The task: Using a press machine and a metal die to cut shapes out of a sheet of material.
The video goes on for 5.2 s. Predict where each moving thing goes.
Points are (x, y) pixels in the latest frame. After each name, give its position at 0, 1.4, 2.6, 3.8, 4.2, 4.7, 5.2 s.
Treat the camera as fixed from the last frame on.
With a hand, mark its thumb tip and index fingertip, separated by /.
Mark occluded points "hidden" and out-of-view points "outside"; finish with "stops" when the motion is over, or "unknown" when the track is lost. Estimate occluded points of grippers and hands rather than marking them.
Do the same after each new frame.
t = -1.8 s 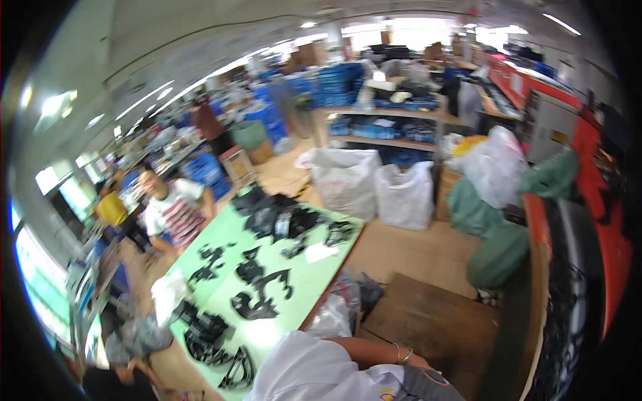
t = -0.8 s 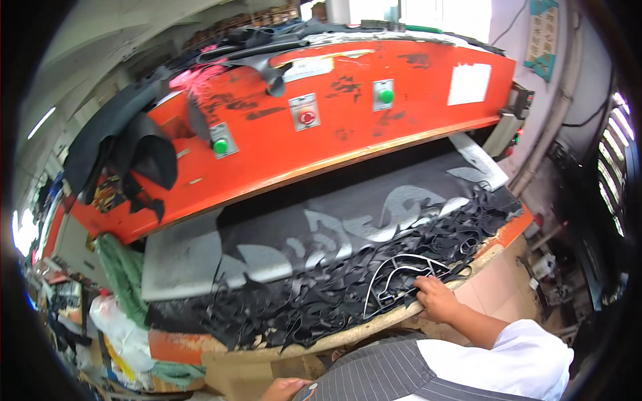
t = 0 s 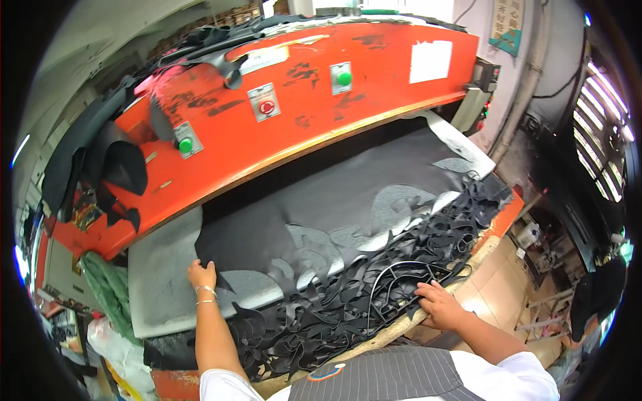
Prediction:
curved metal cutting die: (408, 288) (409, 300) (409, 300) (401, 301) (440, 268) (284, 247) (255, 258)
black leather sheet: (326, 209) (330, 218) (326, 238) stops
left hand: (206, 262)/(197, 261) (202, 280)/(198, 292) (315, 337)/(290, 328) (246, 377)/(243, 370) (205, 296)/(201, 286) (214, 297)/(211, 287) (214, 294)/(212, 290)
right hand: (421, 318)/(422, 306) (440, 193)/(445, 178) (436, 215)/(436, 196) (391, 303)/(388, 299) (415, 250)/(402, 246) (285, 258)/(286, 257) (259, 261)/(262, 250)

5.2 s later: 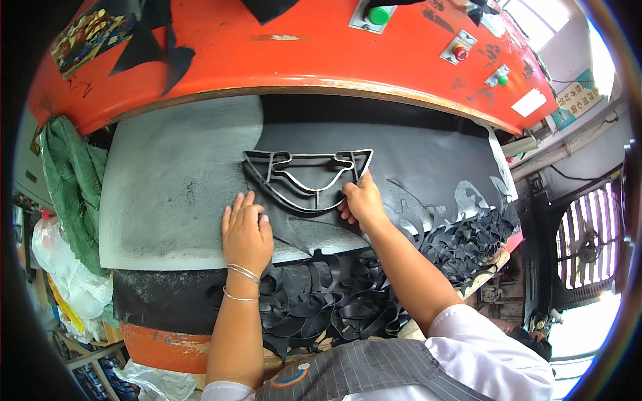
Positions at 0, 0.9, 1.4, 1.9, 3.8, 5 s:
left hand: (263, 219)/(259, 212) (243, 188)/(226, 156) (243, 187)/(229, 155) (240, 186)/(225, 154) (415, 273)/(414, 260) (380, 86)/(368, 106)
right hand: (347, 188)/(349, 175) (353, 190)/(357, 153) (352, 190)/(363, 164) (351, 187)/(361, 161) (599, 283)/(599, 262) (506, 69)/(517, 66)

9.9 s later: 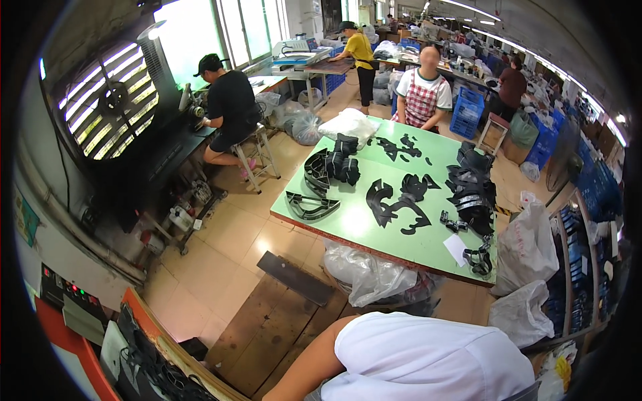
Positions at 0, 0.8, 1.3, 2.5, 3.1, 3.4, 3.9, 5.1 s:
right hand: outside outside outside (258, 395)/(240, 393) (236, 377)/(237, 377) outside outside outside

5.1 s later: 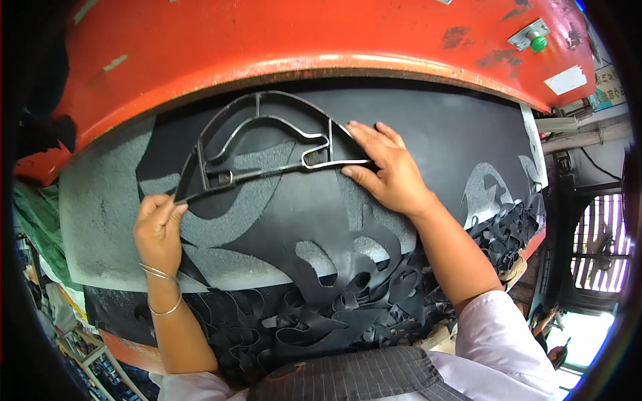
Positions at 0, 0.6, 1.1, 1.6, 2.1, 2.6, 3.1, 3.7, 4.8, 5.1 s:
curved metal cutting die: (267, 143) (255, 146) (257, 157) (265, 174) hidden hidden hidden (260, 168) (527, 288) (569, 187)
left hand: (183, 207)/(177, 198) (187, 210)/(180, 199) (193, 212)/(186, 205) (195, 208)/(188, 202) (257, 278)/(245, 249) outside (312, 391)/(303, 389) (198, 264)/(192, 249) (438, 382)/(480, 393) (496, 278)/(503, 242)
right hand: (346, 175)/(350, 129) (355, 177)/(358, 137) (357, 176)/(358, 138) (349, 176)/(353, 138) (582, 176)/(574, 150) (586, 197)/(599, 178) (374, 372)/(369, 366) (374, 364)/(356, 353) (481, 363)/(451, 279) (536, 276)/(549, 190)

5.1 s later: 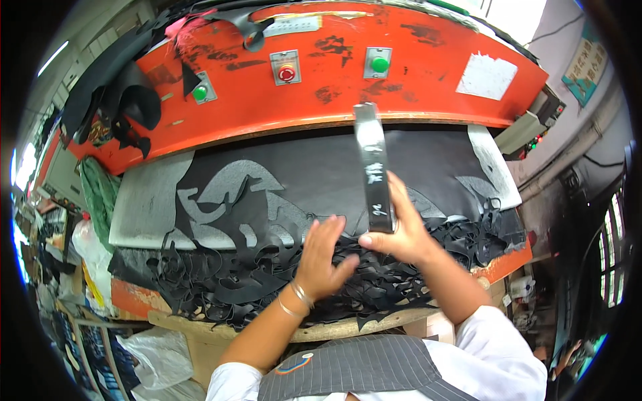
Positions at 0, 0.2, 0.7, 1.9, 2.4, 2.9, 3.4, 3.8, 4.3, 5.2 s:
curved metal cutting die: (374, 168) (343, 178) (328, 187) (338, 189) (339, 192) (339, 192) (339, 192) (339, 192) (334, 191) (326, 175)
left hand: (357, 260)/(343, 223) (329, 226)/(321, 205) (325, 234)/(321, 219) (293, 200)/(289, 195) (246, 193)/(246, 190) (173, 196)/(174, 207) (337, 339)/(335, 330) (343, 333)/(337, 327) (316, 232)/(309, 218) (319, 229)/(312, 213)
right hand: (359, 244)/(373, 179) (356, 220)/(343, 180) (345, 222)/(329, 189) (372, 197)/(379, 177) (429, 155)/(439, 142) (418, 150)/(457, 115) (363, 349)/(359, 326) (368, 334)/(363, 320) (340, 222)/(325, 177) (347, 197)/(342, 174)

